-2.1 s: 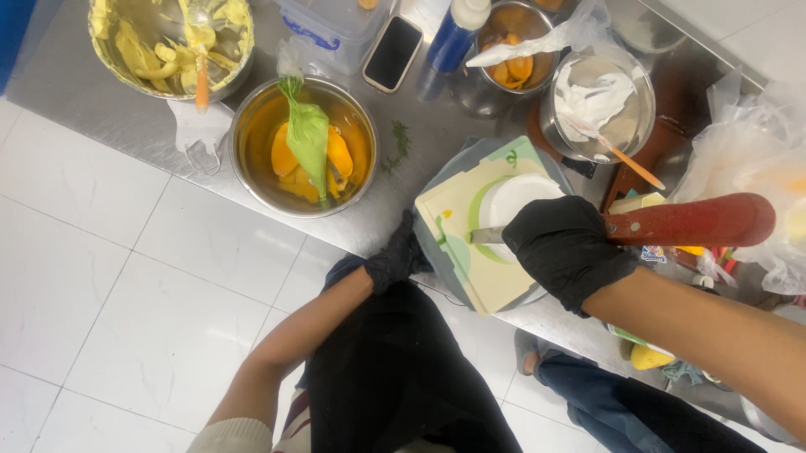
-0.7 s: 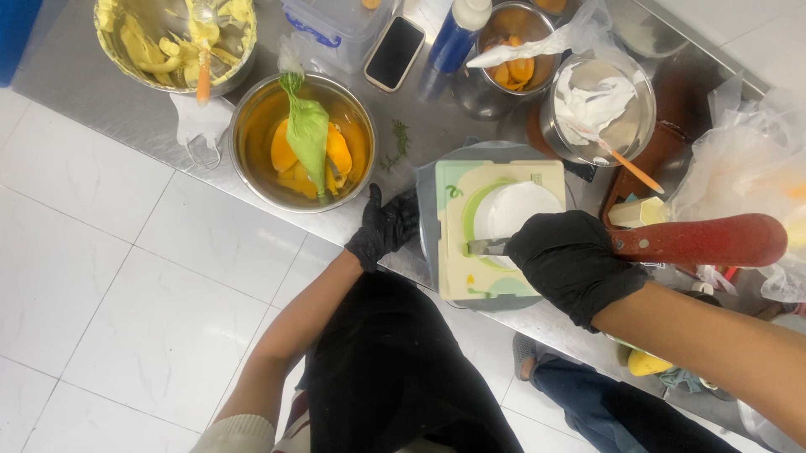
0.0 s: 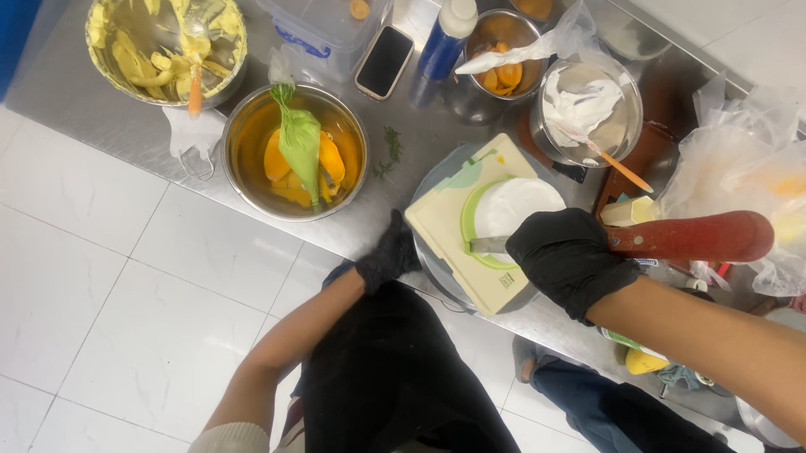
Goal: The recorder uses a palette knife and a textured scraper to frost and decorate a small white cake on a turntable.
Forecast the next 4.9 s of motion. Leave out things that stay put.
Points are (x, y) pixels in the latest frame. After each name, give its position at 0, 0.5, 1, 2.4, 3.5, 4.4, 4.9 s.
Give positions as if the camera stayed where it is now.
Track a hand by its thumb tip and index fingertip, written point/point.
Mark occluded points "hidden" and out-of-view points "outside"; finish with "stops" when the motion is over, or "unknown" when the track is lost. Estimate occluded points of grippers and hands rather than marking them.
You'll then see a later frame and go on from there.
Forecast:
palette knife with red wooden handle: (598, 242) (606, 248) (596, 242) (592, 238) (476, 254) (390, 91) (372, 93)
piping bag of green frosting: (300, 138) (300, 138) (300, 138) (300, 138) (300, 136) (338, 163) (302, 156)
left hand: (396, 210)/(434, 227) (385, 186)/(425, 200) (375, 179)/(425, 186) (400, 204)/(432, 220) (290, 113)/(290, 111) (330, 127)/(312, 142) (294, 209)/(288, 197)
right hand: (533, 245)/(542, 242) (550, 233)/(566, 232) (558, 230)/(568, 227) (536, 243)/(534, 235) (487, 258)/(460, 259) (336, 102)/(342, 54) (320, 115)/(316, 78)

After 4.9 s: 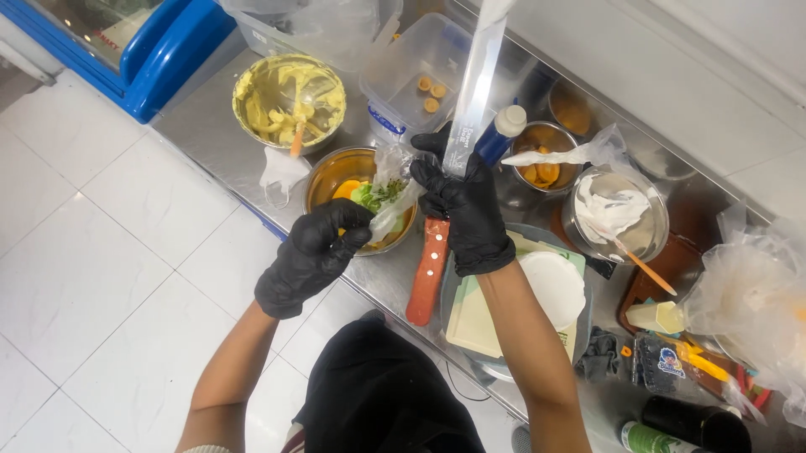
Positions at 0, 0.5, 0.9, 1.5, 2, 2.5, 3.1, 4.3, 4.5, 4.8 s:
palette knife with red wooden handle: (456, 164) (425, 172) (447, 182) (447, 210) (449, 219) (443, 211) (446, 217) (448, 221) (452, 231) (450, 229)
piping bag of green frosting: (382, 199) (381, 207) (387, 229) (375, 224) (378, 242) (389, 241) (344, 262) (369, 260) (372, 273) (382, 249)
left hand: (370, 235)/(368, 225) (372, 211)/(387, 209) (346, 203)/(369, 201) (312, 202)/(341, 207) (289, 208)/(343, 208) (350, 236)/(369, 232) (246, 268)/(277, 248) (268, 228)/(305, 216) (284, 240)/(316, 219) (332, 293)/(329, 251)
right hand: (414, 170)/(418, 145) (396, 189)/(385, 164) (416, 183)/(412, 164) (439, 223)/(429, 206) (445, 214)/(432, 209) (433, 229)/(423, 221) (437, 211)/(424, 201) (450, 242)/(430, 228) (447, 243)/(427, 230) (444, 238)/(425, 227)

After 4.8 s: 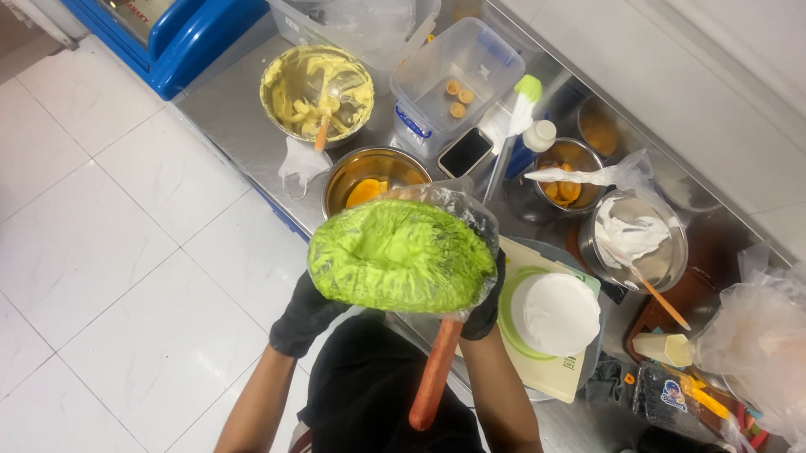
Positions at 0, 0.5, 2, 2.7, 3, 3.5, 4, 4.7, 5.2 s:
palette knife with red wooden handle: (476, 245) (460, 252) (476, 357) (485, 344) (451, 332) (483, 382) (495, 428) (493, 437) outside
piping bag of green frosting: (401, 255) (391, 256) (343, 212) (369, 217) (338, 176) (374, 177) (373, 175) (386, 166) (423, 171)
left hand: (355, 302)/(355, 259) (358, 245)/(363, 219) (320, 249)/(345, 227) (328, 190)/(359, 168) (312, 177)/(346, 155) (381, 184)/(370, 157) (372, 142)/(386, 140) (364, 157)/(366, 147) (417, 176)/(413, 174)
right hand: (470, 254)/(451, 241) (468, 244)/(447, 236) (501, 382)/(482, 374) (494, 366)/(475, 352) (445, 357)/(454, 314) (479, 403)/(478, 368) (499, 448)/(491, 413) outside/(474, 435) outside

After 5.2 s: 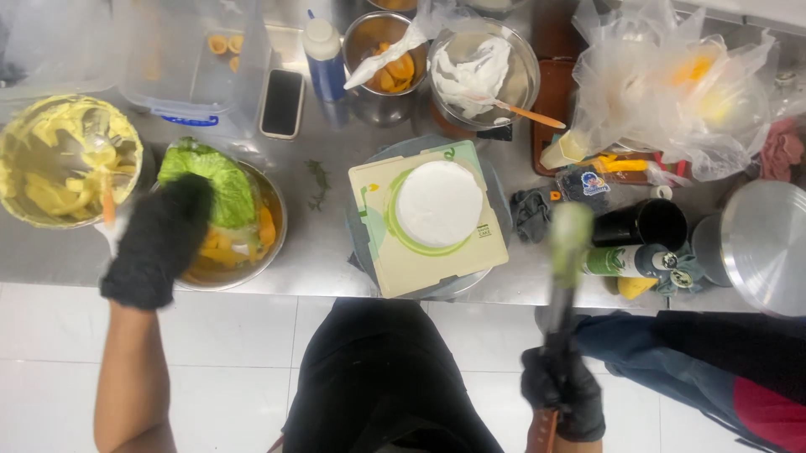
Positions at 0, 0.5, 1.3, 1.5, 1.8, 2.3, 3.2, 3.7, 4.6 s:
palette knife with red wooden handle: (555, 342) (585, 379) (602, 281) (583, 286) (574, 296) (573, 340) (619, 361) (584, 301) (526, 251)
small white cake on square board: (436, 208) (436, 208) (436, 208) (436, 208) (436, 208) (436, 208) (436, 208) (436, 208) (456, 197)
round grey cake turntable: (428, 218) (428, 218) (428, 218) (428, 218) (428, 218) (428, 218) (428, 218) (428, 218) (445, 209)
dark grey wiping cloth: (530, 214) (530, 214) (572, 275) (554, 271) (559, 270) (530, 240) (556, 270) (541, 242) (541, 242)
left hand: (208, 191)/(210, 189) (561, 246)/(563, 222) (574, 275)/(572, 259) (568, 266)/(556, 253) (565, 282)/(558, 264) (546, 235)/(539, 229) (557, 249)/(560, 244) (500, 274)/(509, 269) (396, 276)/(405, 266)
right hand: (566, 356)/(529, 340) (615, 374)/(576, 341) (594, 301)/(624, 275) (567, 308)/(598, 284) (576, 317)/(588, 291) (587, 370)/(588, 338) (627, 373)/(603, 370) (604, 302)/(572, 300) (523, 276)/(522, 242)

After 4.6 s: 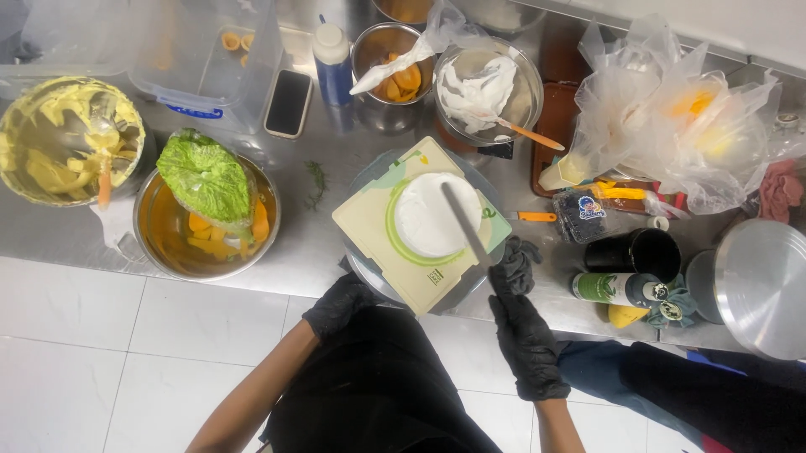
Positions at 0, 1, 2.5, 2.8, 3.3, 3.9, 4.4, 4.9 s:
palette knife with red wooden handle: (496, 277) (481, 291) (478, 293) (485, 283) (490, 279) (496, 306) (471, 264) (477, 262)
small white cake on square board: (433, 218) (433, 225) (426, 230) (424, 224) (424, 222) (408, 226) (391, 228) (398, 223)
round grey cake turntable: (424, 228) (421, 233) (419, 235) (418, 233) (417, 233) (401, 235) (388, 237) (392, 231)
left hand: (371, 291)/(382, 281) (322, 246)/(362, 254) (330, 245)/(372, 255) (310, 235)/(352, 235) (325, 244)/(369, 257) (286, 219)/(344, 238) (286, 229)/(330, 228) (282, 250)/(328, 246)
right hand: (491, 302)/(492, 268) (482, 317)/(483, 282) (481, 319)/(480, 284) (485, 310)/(487, 278) (489, 307)/(489, 276) (512, 319)/(489, 316) (472, 296)/(473, 262) (480, 293)/(478, 263)

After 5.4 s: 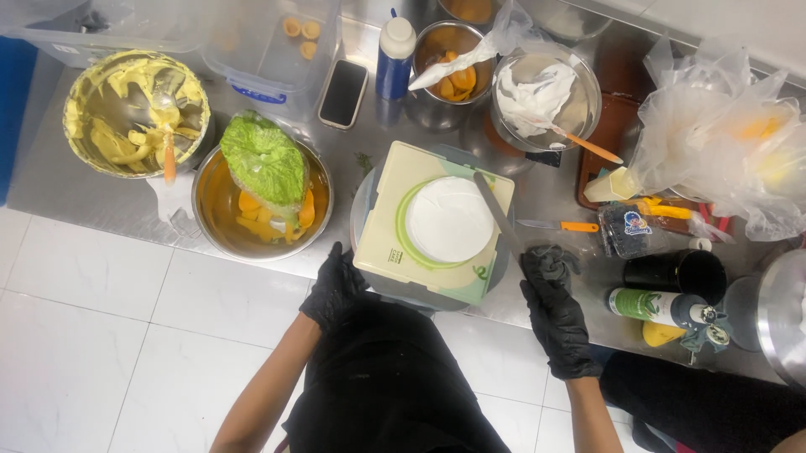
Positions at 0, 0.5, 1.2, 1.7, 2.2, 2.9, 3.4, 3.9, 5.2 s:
palette knife with red wooden handle: (523, 262) (511, 263) (490, 286) (586, 163) (559, 94) (565, 85) (549, 79) stops
pale yellow cup: (611, 186) (611, 186) (611, 186) (611, 186) (611, 186) (611, 186) (611, 186) (611, 177) (614, 127)
left hand: (339, 243)/(372, 246) (345, 247)/(373, 252) (323, 235)/(365, 235) (329, 244)/(367, 248) (330, 251)/(371, 248) (332, 244)/(364, 245) (331, 243)/(361, 244) (333, 239)/(361, 238) (349, 232)/(366, 220)
right hand: (522, 291)/(523, 263) (509, 296)/(510, 262) (502, 317)/(495, 279) (593, 153)/(585, 151) (541, 86)/(552, 91) (542, 85)/(542, 85) (545, 94)/(543, 86) (589, 189)/(587, 189) (553, 172)/(572, 163)

